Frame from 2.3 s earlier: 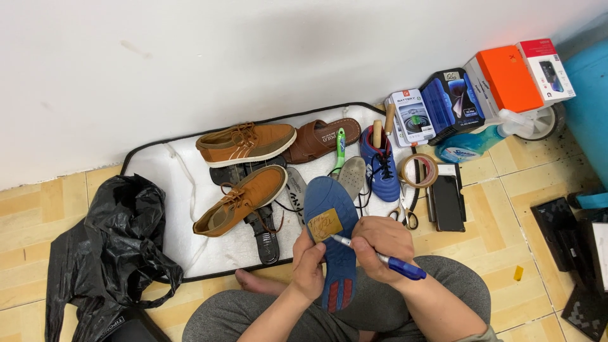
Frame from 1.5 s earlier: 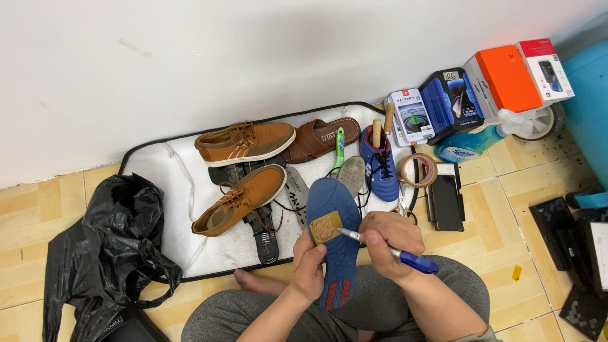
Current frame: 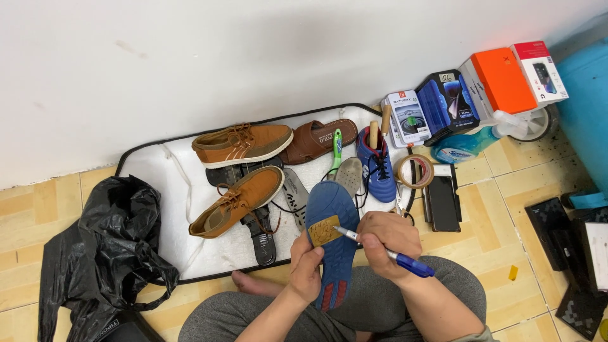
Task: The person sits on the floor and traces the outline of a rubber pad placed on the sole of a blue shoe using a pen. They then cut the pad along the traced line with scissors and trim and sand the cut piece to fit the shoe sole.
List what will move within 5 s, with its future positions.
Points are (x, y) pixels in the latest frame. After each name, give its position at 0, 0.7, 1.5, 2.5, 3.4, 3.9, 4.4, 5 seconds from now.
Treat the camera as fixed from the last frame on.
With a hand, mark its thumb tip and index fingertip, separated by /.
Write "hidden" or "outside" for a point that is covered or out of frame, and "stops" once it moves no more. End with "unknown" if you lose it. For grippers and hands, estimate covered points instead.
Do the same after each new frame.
blue insole with tan patch: (333, 242) (333, 242) (330, 241) (330, 241) (330, 241) (329, 240) (325, 236) (315, 239)
blue and white marker pen: (386, 252) (383, 248) (387, 252) (378, 255) (367, 259) (385, 246) (448, 284) (443, 311)
left hand: (318, 252)/(333, 236) (318, 253)/(334, 235) (315, 251)/(324, 227) (316, 251)/(329, 228) (318, 250)/(332, 231) (314, 248)/(327, 221) (308, 242)/(321, 224) (296, 248)/(310, 222)
right hand: (362, 236)/(359, 242) (358, 233)/(357, 236) (362, 234)/(361, 243) (351, 244)/(352, 248) (340, 248)/(343, 253) (364, 227)/(365, 241) (423, 271)/(426, 262) (422, 292)/(421, 284)

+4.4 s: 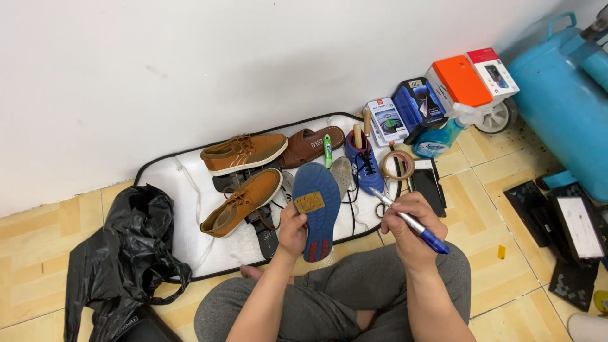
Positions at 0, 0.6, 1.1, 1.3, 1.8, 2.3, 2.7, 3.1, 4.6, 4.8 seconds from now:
blue insole with tan patch: (317, 211) (308, 212) (293, 214) (298, 226) (290, 237) (286, 249) (287, 253) (286, 253) (297, 231) (304, 232)
blue and white marker pen: (410, 221) (410, 263) (348, 247) (351, 233) (357, 228) (358, 206) (337, 199) (333, 201) (346, 225) (348, 230)
left hand: (303, 218)/(313, 201) (292, 221)/(303, 199) (277, 225)/(287, 199) (277, 224)/(288, 199) (283, 219)/(289, 225) (289, 235)/(289, 242) (287, 232)/(288, 248) (290, 226)/(291, 248) (293, 210)/(294, 225) (297, 219)/(304, 226)
right hand: (390, 214)/(393, 208) (396, 237)/(394, 230) (352, 238)/(358, 230) (354, 232)/(357, 224) (346, 235)/(348, 230) (347, 225)/(343, 222) (320, 214)/(324, 220) (314, 216)/(320, 222) (315, 232)/(313, 230) (316, 240)/(316, 235)

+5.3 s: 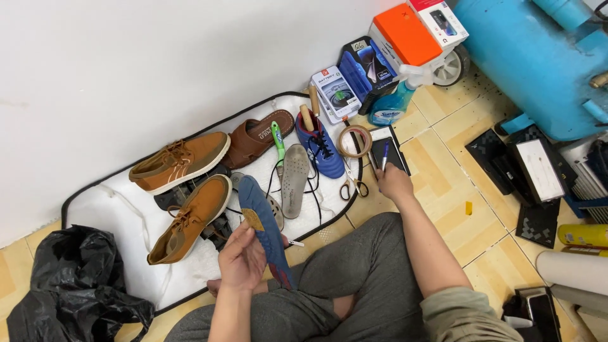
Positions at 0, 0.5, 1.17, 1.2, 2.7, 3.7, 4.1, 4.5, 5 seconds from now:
blue insole with tan patch: (265, 231) (233, 246) (225, 243) (227, 242) (240, 215) (192, 233) (214, 225) (221, 227) (236, 241)
blue and white marker pen: (384, 158) (376, 160) (354, 181) stops
green-handled paintbrush: (279, 145) (279, 145) (279, 145) (279, 145) (279, 145) (279, 145) (279, 142) (302, 152) (310, 202)
left hand: (250, 232)/(265, 215) (229, 245)/(242, 220) (201, 230)/(246, 213) (204, 230)/(247, 213) (237, 219)/(261, 216) (147, 254)/(211, 234) (188, 236)/(221, 212) (188, 228)/(230, 214) (201, 235)/(251, 243)
right hand: (379, 171)/(386, 178) (375, 173)/(388, 168) (353, 188)/(361, 184) (352, 188)/(360, 184) (273, 250)/(264, 244) (272, 178)/(271, 166) (277, 158)/(289, 156) (284, 152)/(290, 150) (289, 195)/(294, 193)

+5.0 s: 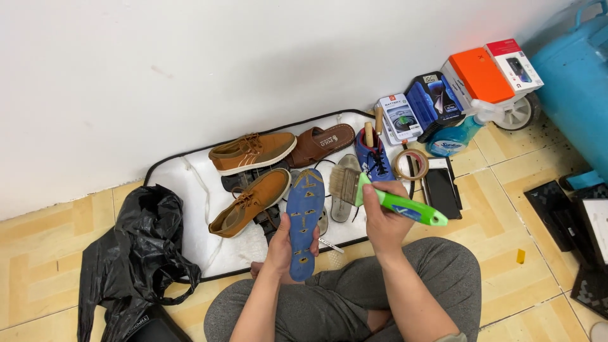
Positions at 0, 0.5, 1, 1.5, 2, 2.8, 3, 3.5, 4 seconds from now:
blue insole with tan patch: (305, 223) (303, 224) (291, 220) (303, 223) (289, 219) (258, 216) (259, 215) (262, 214) (272, 215)
green-handled paintbrush: (385, 199) (339, 234) (328, 305) (349, 221) (311, 279) (346, 203) (340, 192) stops
slim metal craft knife: (332, 245) (332, 245) (332, 245) (332, 245) (332, 245) (332, 245) (332, 245) (332, 245) (317, 238)
left hand: (278, 211)/(316, 229) (279, 214)/(314, 222) (265, 212)/(303, 208) (278, 213)/(318, 216) (267, 208)/(306, 210) (232, 216)/(263, 204) (231, 216)/(264, 204) (236, 214)/(266, 203) (248, 216)/(280, 207)
right hand: (368, 189)/(372, 189) (316, 225)/(320, 213) (316, 318)/(310, 306) (329, 214)/(335, 211) (294, 274)/(296, 274) (339, 216)/(351, 194) (341, 216)/(352, 199) (339, 227)/(338, 221) (325, 248)/(327, 238)

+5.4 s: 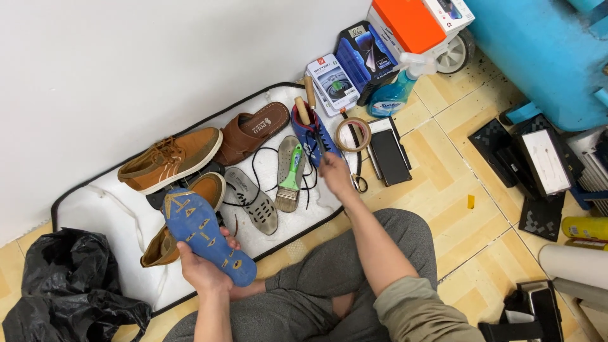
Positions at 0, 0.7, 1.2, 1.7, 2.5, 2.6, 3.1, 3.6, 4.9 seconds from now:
blue insole with tan patch: (206, 237) (209, 230) (213, 230) (215, 231) (215, 234) (214, 236) (211, 240) (217, 235) (219, 237)
slim metal craft knife: (320, 145) (346, 123) (343, 126) (419, 125) (319, 176) (311, 184) (285, 195) (308, 110) hidden
roll of brown tape: (352, 134) (350, 130) (355, 134) (437, 143) (435, 151) stops
long wooden-handled awl: (310, 92) (310, 92) (310, 92) (310, 92) (310, 92) (310, 92) (310, 92) (310, 92) (373, 133)
left hand: (176, 244)/(206, 219) (180, 234)/(208, 214) (184, 232)/(215, 215) (186, 235)/(217, 216) (187, 238)/(222, 222) (186, 239)/(221, 222) (182, 245)/(215, 222) (188, 239)/(221, 219) (184, 240)/(230, 226)
right hand: (324, 166)/(319, 169) (341, 148)/(348, 142) (341, 132)/(346, 136) (422, 136)/(425, 144) (324, 183)/(335, 187) (317, 187)/(323, 185) (311, 202)/(306, 195) (318, 117)/(322, 113) (346, 139)/(355, 127)

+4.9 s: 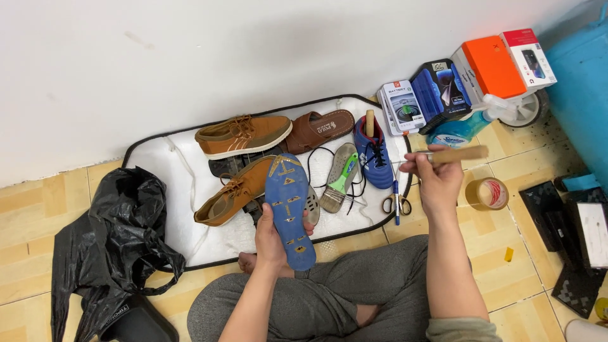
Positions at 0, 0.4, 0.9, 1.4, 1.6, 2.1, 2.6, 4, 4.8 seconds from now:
blue insole with tan patch: (289, 211) (209, 208) (222, 195) (276, 207) (274, 211) (286, 192) (296, 195) (309, 207) (308, 210)
long wooden-handled awl: (454, 155) (385, 106) (377, 109) stops
gray insole with black slots: (313, 206) (313, 206) (313, 206) (300, 193) (327, 189) (391, 203) (364, 186) (360, 178) (360, 178)
left hand: (261, 204)/(298, 205) (177, 218)/(212, 197) (198, 198)/(226, 190) (289, 210)/(271, 203) (286, 217)/(266, 205) (310, 202)/(276, 186) (292, 186)/(290, 179) (298, 199)/(299, 190) (293, 200)/(295, 205)
right hand: (423, 155)/(434, 147) (375, 124)/(381, 121) (381, 133)/(385, 124) (312, 209)/(318, 201) (341, 193)/(336, 176) (413, 220)/(409, 205) (363, 213)/(365, 201) (314, 212)/(309, 215) (314, 216)/(309, 217)

